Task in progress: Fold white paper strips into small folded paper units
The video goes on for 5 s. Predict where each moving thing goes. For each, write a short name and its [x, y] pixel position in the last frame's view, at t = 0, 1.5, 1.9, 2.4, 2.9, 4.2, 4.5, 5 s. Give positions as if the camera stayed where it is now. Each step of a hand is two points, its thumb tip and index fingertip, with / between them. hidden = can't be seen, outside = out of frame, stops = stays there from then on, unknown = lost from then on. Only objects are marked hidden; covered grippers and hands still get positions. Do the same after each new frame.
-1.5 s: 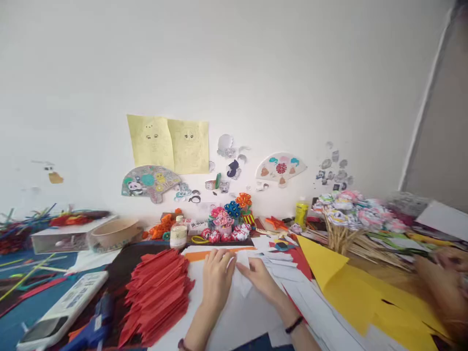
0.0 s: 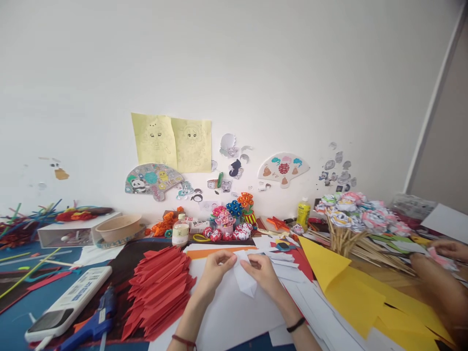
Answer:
right hand: [242, 261]/[256, 271] [240, 268]/[249, 275] [241, 266]/[253, 274] [242, 263]/[258, 269] [242, 259]/[246, 262] [242, 264]/[245, 265] stops

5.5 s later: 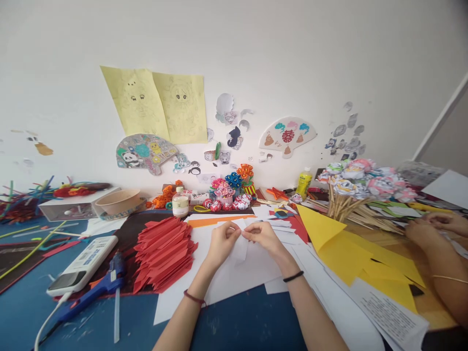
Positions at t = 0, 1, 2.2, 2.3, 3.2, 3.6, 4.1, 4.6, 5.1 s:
white folded paper strip: [240, 247] [239, 245] [237, 236] [236, 233] [240, 252] [241, 253] stops
left hand: [241, 230]/[240, 233] [238, 229]/[238, 231] [234, 235]/[230, 236] [233, 235]/[231, 234] [229, 256]/[233, 248] [228, 250]/[234, 249] [232, 249]/[236, 252] [234, 253]/[236, 253] [234, 255]/[234, 259]
right hand: [242, 234]/[243, 234] [240, 233]/[243, 236] [242, 235]/[245, 231] [242, 234]/[247, 235] [245, 249]/[247, 247] [250, 249]/[249, 249] [250, 247]/[247, 253] stops

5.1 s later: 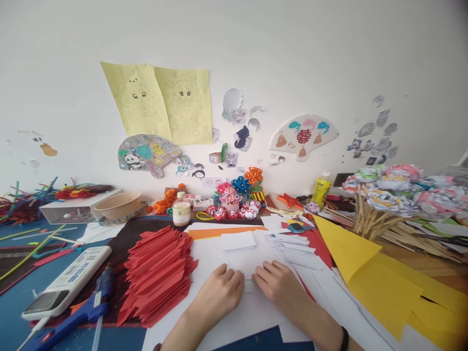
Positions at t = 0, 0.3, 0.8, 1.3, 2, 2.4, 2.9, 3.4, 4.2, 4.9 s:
white folded paper strip: [248, 284] [248, 283] [249, 283] [248, 284] [249, 289] [251, 269] [252, 266] [250, 281] stops
left hand: [240, 282]/[240, 286] [240, 282]/[239, 287] [236, 283]/[239, 287] [235, 276]/[235, 284] [237, 276]/[238, 279] [243, 267]/[242, 260] [246, 275]/[238, 283] [235, 284]/[238, 279] [235, 279]/[239, 274] [233, 277]/[241, 276]
right hand: [259, 275]/[258, 283] [262, 276]/[259, 284] [268, 278]/[262, 286] [274, 281]/[262, 283] [253, 280]/[259, 290] [256, 274]/[259, 287] [260, 265]/[257, 270] [258, 281]/[259, 281] [259, 283]/[256, 276] [260, 282]/[260, 283]

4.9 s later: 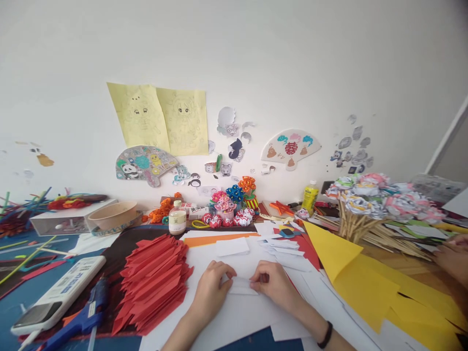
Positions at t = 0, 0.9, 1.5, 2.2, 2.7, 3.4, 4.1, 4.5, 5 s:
left hand: [227, 281]/[236, 279] [227, 281]/[237, 279] [228, 279]/[237, 282] [234, 288]/[241, 285] [235, 285]/[237, 292] [232, 290]/[232, 297] [232, 292]/[232, 298] [228, 290]/[231, 299] [230, 287]/[231, 285]

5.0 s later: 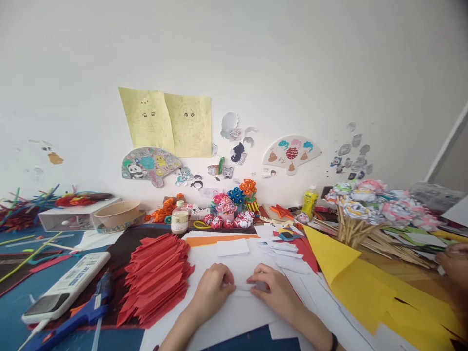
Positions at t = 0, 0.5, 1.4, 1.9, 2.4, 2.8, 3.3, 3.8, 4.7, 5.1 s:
left hand: [229, 286]/[231, 283] [226, 282]/[231, 287] [234, 287]/[233, 291] [231, 289]/[232, 295] [233, 288]/[231, 294] [233, 286]/[231, 289] [238, 281]/[238, 283] [238, 279]/[235, 287] [236, 279]/[236, 287] [240, 284]/[240, 293]
right hand: [254, 288]/[248, 285] [255, 283]/[253, 287] [254, 282]/[254, 292] [256, 284]/[257, 297] [253, 296]/[254, 297] [255, 281]/[254, 289] [255, 276]/[255, 278] [256, 280]/[255, 287] [256, 282]/[255, 289] [251, 288]/[251, 299]

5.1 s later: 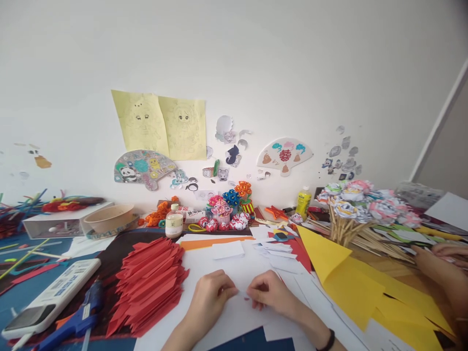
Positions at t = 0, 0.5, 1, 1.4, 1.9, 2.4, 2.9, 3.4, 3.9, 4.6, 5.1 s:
white folded paper strip: [242, 293] [243, 290] [241, 289] [240, 287] [244, 293] [242, 290] [242, 283] [238, 272] [150, 245] stops
left hand: [235, 286]/[235, 295] [231, 282]/[233, 289] [235, 284]/[238, 287] [235, 281]/[235, 283] [241, 292]/[243, 304] [237, 283]/[235, 298] [235, 282]/[235, 285] [220, 278]/[222, 282] [128, 253]/[132, 253] [137, 257]/[145, 248] unknown
right hand: [246, 290]/[246, 301] [246, 289]/[249, 299] [249, 297]/[244, 303] [248, 293]/[244, 293] [245, 294]/[245, 303] [246, 289]/[247, 297] [249, 277]/[251, 285] [257, 264]/[251, 272] [253, 269]/[249, 279] [269, 249]/[263, 254] [278, 258]/[274, 255]

